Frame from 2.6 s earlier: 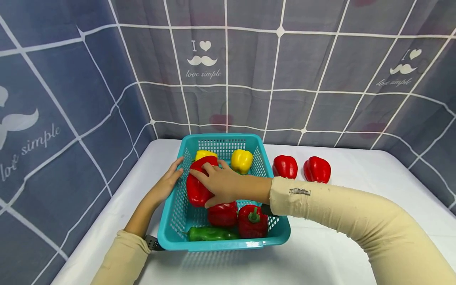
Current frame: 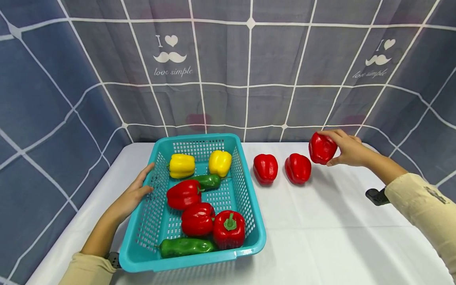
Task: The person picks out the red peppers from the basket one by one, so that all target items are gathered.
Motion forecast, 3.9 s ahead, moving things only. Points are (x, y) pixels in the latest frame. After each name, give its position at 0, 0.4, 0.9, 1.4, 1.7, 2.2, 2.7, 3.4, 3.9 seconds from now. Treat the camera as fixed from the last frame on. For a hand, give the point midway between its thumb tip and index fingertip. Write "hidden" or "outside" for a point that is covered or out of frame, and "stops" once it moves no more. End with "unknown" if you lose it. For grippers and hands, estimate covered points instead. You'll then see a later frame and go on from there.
red bell pepper: (322, 148) (326, 157) (325, 170) stops
right hand: (325, 150) (328, 159) (326, 171) (327, 173) (327, 174) (329, 174) (328, 171) (315, 162) (273, 165)

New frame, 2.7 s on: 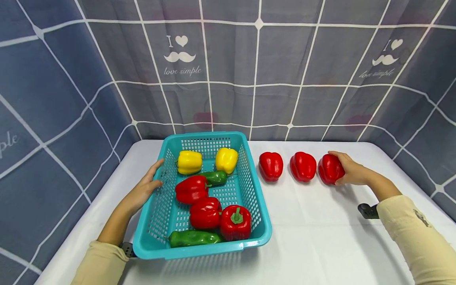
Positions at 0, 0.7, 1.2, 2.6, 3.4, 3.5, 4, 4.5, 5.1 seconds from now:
red bell pepper: (235, 222) (235, 222) (235, 222) (235, 222) (229, 209) (229, 209) (229, 208) (229, 208) (229, 204)
right hand: (333, 170) (321, 160) (279, 162) (226, 190) (226, 210) (226, 211) (225, 212) (227, 211) (226, 207)

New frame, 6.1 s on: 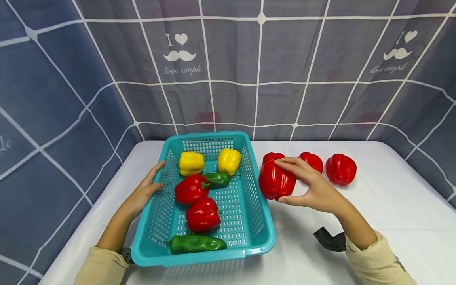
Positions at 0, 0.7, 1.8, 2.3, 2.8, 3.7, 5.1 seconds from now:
red bell pepper: (276, 180) (282, 189) (280, 196) (281, 196) (281, 196) (283, 196) (274, 209)
right hand: (276, 182) (280, 192) (276, 200) (278, 201) (281, 200) (281, 198) (213, 221)

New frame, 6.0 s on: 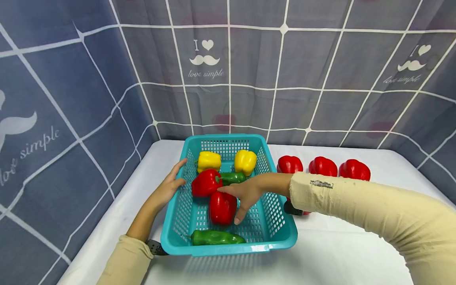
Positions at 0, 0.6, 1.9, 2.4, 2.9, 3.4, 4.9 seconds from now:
red bell pepper: (223, 207) (214, 209) (241, 196) (259, 180) (285, 171) (306, 175) (333, 196)
right hand: (225, 209) (212, 213) (239, 198) (260, 183) (284, 173) (306, 177) (334, 198)

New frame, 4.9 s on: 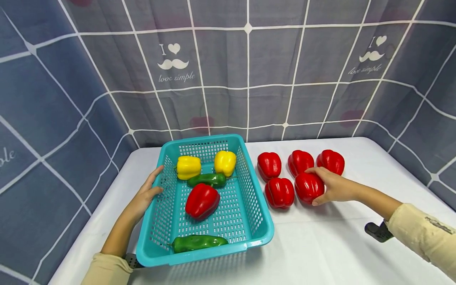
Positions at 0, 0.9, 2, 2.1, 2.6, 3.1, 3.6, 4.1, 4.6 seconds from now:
red bell pepper: (202, 201) (202, 201) (202, 201) (202, 201) (202, 201) (202, 201) (202, 201) (202, 201) (193, 205)
right hand: (310, 189) (310, 193) (313, 186) (311, 184) (296, 174) (276, 168) (244, 168) (210, 192) (198, 206)

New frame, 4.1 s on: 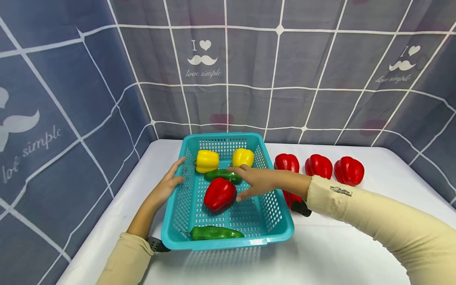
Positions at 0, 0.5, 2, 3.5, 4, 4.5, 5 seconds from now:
red bell pepper: (220, 195) (215, 197) (201, 199) (269, 155) (292, 156) (327, 162) (366, 183)
right hand: (231, 186) (218, 198) (197, 200) (269, 156) (293, 156) (329, 162) (369, 187)

